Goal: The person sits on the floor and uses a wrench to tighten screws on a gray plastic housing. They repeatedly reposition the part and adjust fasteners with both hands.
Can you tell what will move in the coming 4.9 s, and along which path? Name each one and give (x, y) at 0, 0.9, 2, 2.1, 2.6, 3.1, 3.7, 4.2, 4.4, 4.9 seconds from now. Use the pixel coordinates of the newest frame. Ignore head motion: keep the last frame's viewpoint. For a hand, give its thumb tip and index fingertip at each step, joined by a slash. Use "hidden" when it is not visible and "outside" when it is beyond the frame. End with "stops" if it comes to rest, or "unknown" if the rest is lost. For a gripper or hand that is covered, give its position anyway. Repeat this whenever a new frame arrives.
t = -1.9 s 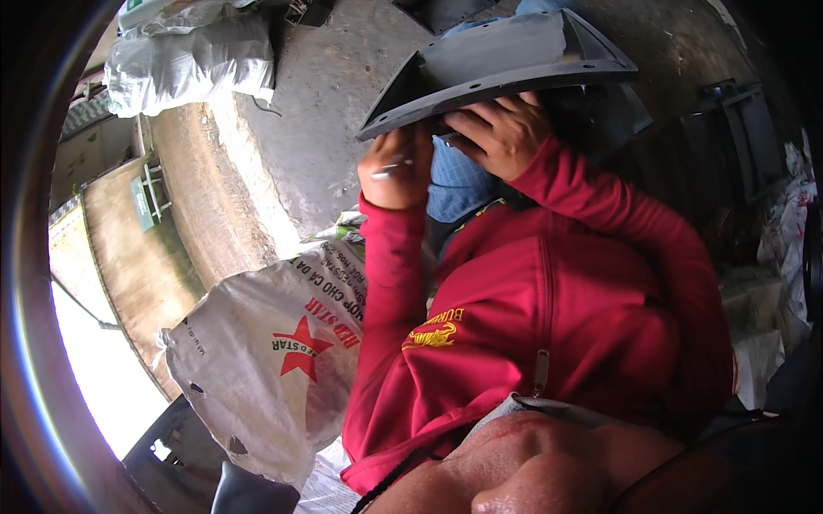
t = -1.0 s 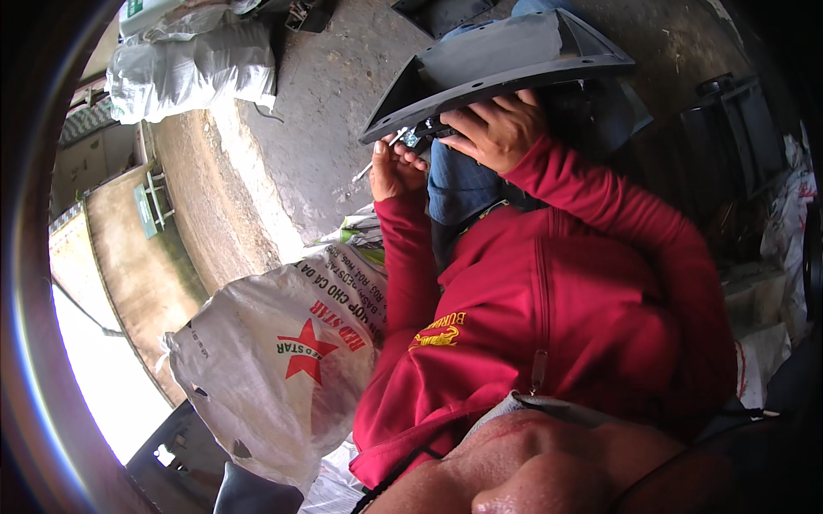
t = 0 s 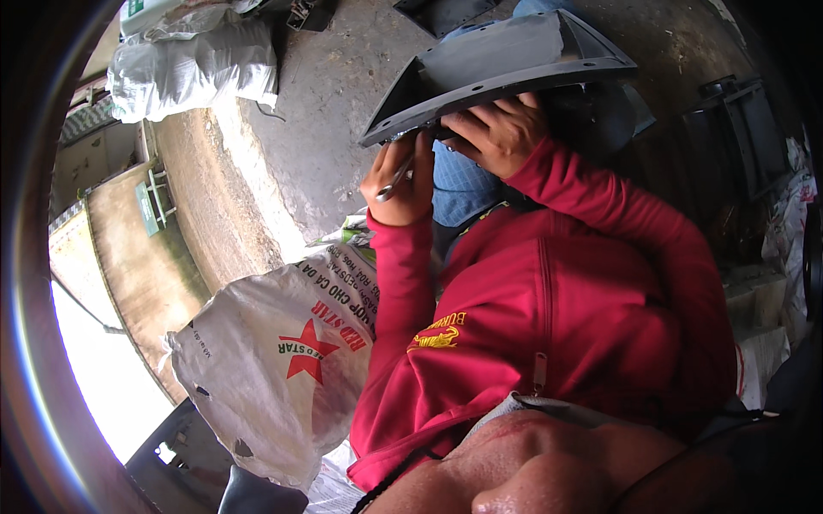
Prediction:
gray plastic housing: (495, 85) (499, 83) (500, 84) (502, 85) (498, 87) (514, 89) (501, 88) (498, 89) (502, 87) (506, 89)
metal wrench: (400, 175) (407, 169) (380, 152) (378, 164) (411, 176) (378, 165) (426, 170) (390, 143) (379, 165) (391, 158)
left hand: (418, 139)/(415, 134) (419, 137)/(419, 130) (384, 141)/(403, 131) (388, 145)/(405, 132) (425, 143)/(424, 131) (390, 142)/(407, 133) (434, 142)/(428, 130) (387, 138)/(409, 129) (397, 145)/(410, 134) (412, 136)/(422, 125)
right hand: (456, 135)/(446, 117) (460, 137)/(449, 118) (456, 138)/(452, 121) (456, 139)/(451, 120) (453, 141)/(447, 115) (453, 136)/(454, 120) (453, 140)/(456, 116) (454, 135)/(461, 120) stops

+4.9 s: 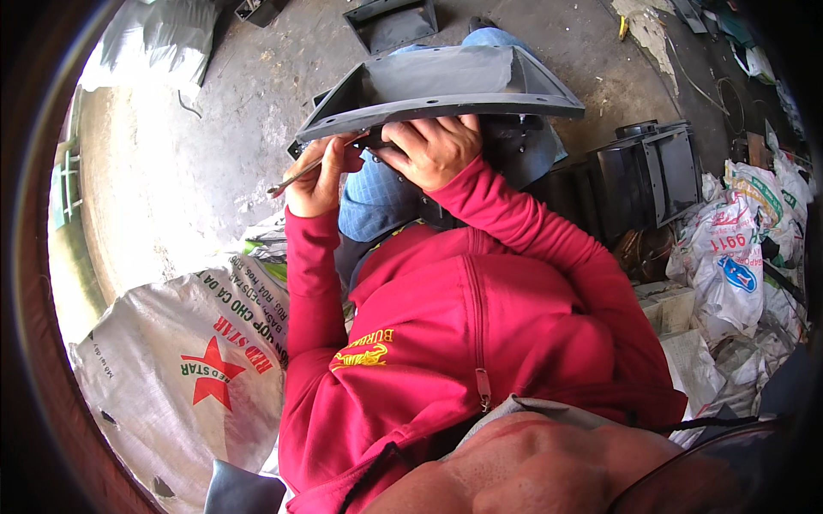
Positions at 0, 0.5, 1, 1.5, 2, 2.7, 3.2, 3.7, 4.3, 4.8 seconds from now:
gray plastic housing: (444, 111) (446, 106) (455, 106) (454, 106) (455, 104) (461, 105) (469, 104) stops
metal wrench: (315, 164) (305, 157) (392, 160) (416, 147) (434, 150) (416, 141) (480, 170) (429, 148) (412, 136) (452, 167)
left hand: (341, 144)/(352, 135) (315, 141)/(336, 134) (422, 143)/(436, 133) (450, 129)/(459, 123) (461, 131)/(470, 120) (448, 124)/(456, 119) (503, 141)/(512, 127) (461, 130)/(462, 123) (421, 111)/(442, 111) (484, 138)/(489, 124)
right hand: (381, 148)/(394, 137) (387, 157)/(397, 142) (498, 136)/(541, 58) (479, 133)/(506, 59) (478, 139)/(503, 62) (488, 143)/(518, 61) stops

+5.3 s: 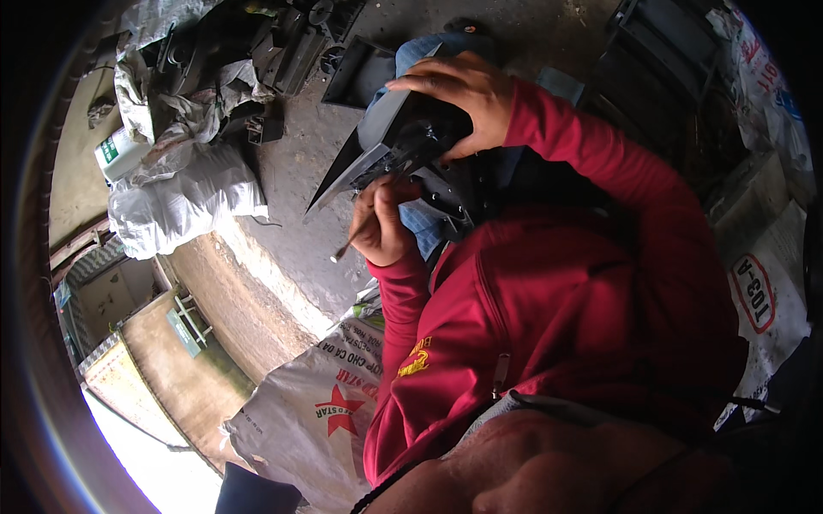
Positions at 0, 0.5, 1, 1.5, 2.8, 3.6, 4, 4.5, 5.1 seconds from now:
metal wrench: (365, 225) (383, 171) (382, 191) (381, 191) (454, 215) (424, 192) (407, 148) (404, 213) (415, 191)
left hand: (377, 188)/(389, 174) (400, 148)/(414, 138) (387, 169)/(410, 156) (407, 161)/(413, 151) (460, 186)/(456, 167) (450, 158)/(449, 154) (431, 128)/(440, 122) (417, 178)/(410, 157) (432, 170)/(422, 151)
right hand: (445, 152)/(391, 87) (454, 146)/(398, 83) (455, 147)/(403, 83) (452, 144)/(403, 81) (471, 130)/(409, 78) (476, 134)/(414, 81) (468, 130)/(414, 73) (446, 116)/(416, 82) (454, 120)/(430, 95)

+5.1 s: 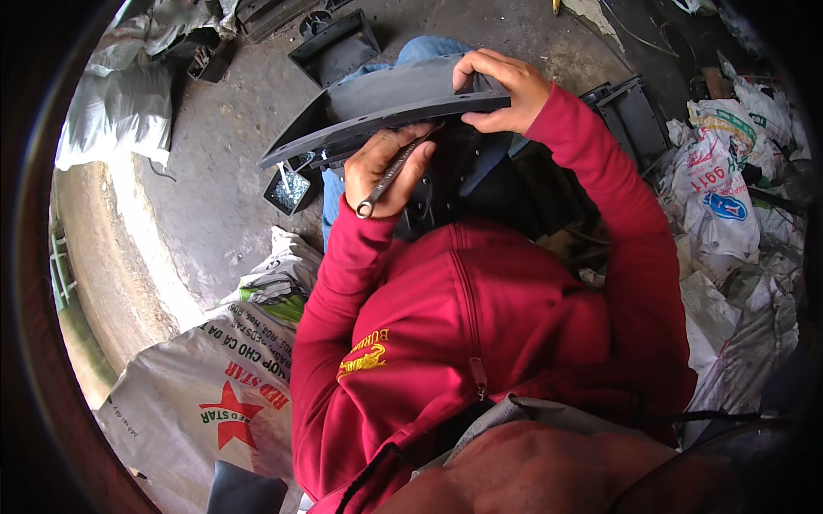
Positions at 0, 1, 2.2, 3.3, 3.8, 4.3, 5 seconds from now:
gray plastic housing: (396, 121) (411, 114) (404, 119) (413, 118) (414, 120) (413, 118) (409, 115)
metal wrench: (399, 166) (406, 151) (391, 174) (436, 148) (458, 164) (428, 140) (417, 136)
left hand: (428, 152)/(425, 130) (434, 128)/(440, 130) (419, 162)/(420, 137) (449, 144)/(448, 123) (451, 150)/(457, 142) (448, 145)/(447, 121) (446, 144)/(449, 119)
right hand: (465, 117)/(460, 85) (473, 139)/(466, 59) (464, 115)/(467, 82) (467, 117)/(476, 86) (474, 116)/(476, 85) (470, 119)/(474, 87) (473, 115)/(470, 81)

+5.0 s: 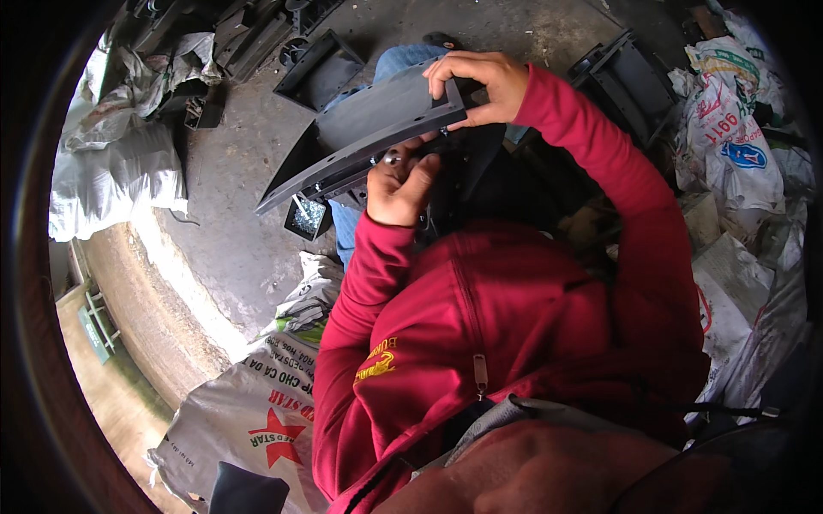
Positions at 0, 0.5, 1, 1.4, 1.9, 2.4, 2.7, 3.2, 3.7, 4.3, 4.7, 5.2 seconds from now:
gray plastic housing: (386, 139) (387, 138) (392, 135) (372, 145) (391, 140) (389, 148) (372, 134) (495, 84) (450, 66) (388, 132) stops
metal wrench: (399, 157) (406, 165) (432, 143) (456, 188) (413, 173) (349, 217) (338, 205) (401, 208) (385, 211) (330, 193) (393, 158) (399, 158)
left hand: (428, 159)/(427, 132) (436, 166)/(441, 148) (440, 154)/(439, 131) (453, 175)/(464, 171) (419, 167)/(447, 174) (371, 211)/(371, 222) (362, 194)/(359, 216) (406, 208)/(406, 195) (432, 192)/(427, 195) (352, 183)/(347, 177) (400, 152)/(393, 141) (409, 150)/(400, 139)
right hand: (450, 122)/(438, 88) (455, 119)/(446, 87) (461, 134)/(462, 115) (450, 138)/(445, 120) (487, 142)/(475, 134) (450, 210)/(458, 196) (436, 203)/(446, 181) (530, 119)/(508, 104) (507, 134)/(488, 113) (432, 206)/(424, 187) (476, 142)/(468, 107) (454, 151)/(451, 127)

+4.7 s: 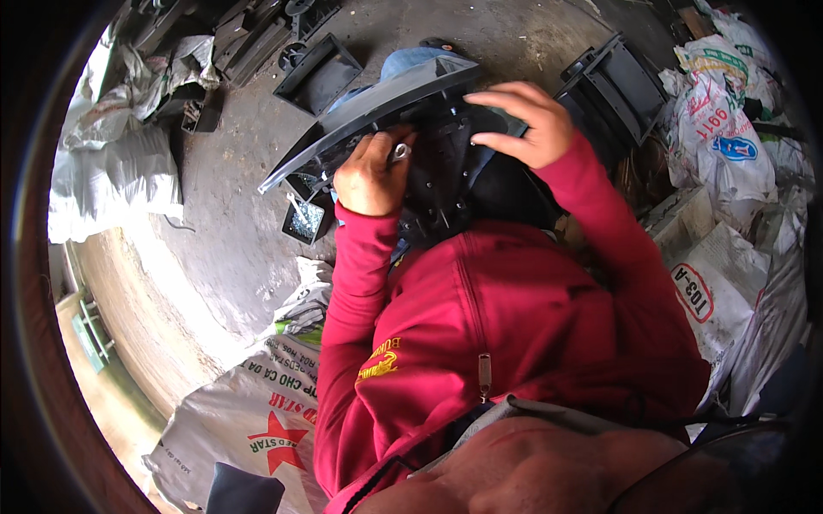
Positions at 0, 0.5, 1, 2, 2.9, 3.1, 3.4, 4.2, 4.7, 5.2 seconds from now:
gray plastic housing: (392, 128) (395, 130) (390, 123) (418, 109) (387, 122) stops
metal wrench: (400, 150) (405, 151) (430, 133) (423, 137) (398, 164) (371, 170) (406, 155) (438, 150) (427, 155) (434, 168)
left hand: (406, 145)/(400, 133) (415, 143)/(407, 132) (431, 131)/(426, 116) (427, 139)/(437, 110) (404, 154)/(399, 129) (377, 159)/(370, 141) (404, 157)/(398, 133) (447, 142)/(438, 118) (452, 149)/(439, 119) (456, 162)/(434, 120)
right hand: (481, 134)/(474, 100) (458, 145)/(456, 121) (455, 139)/(452, 113) (453, 140)/(454, 109) (454, 143)/(450, 112) (458, 143)/(454, 111) stops

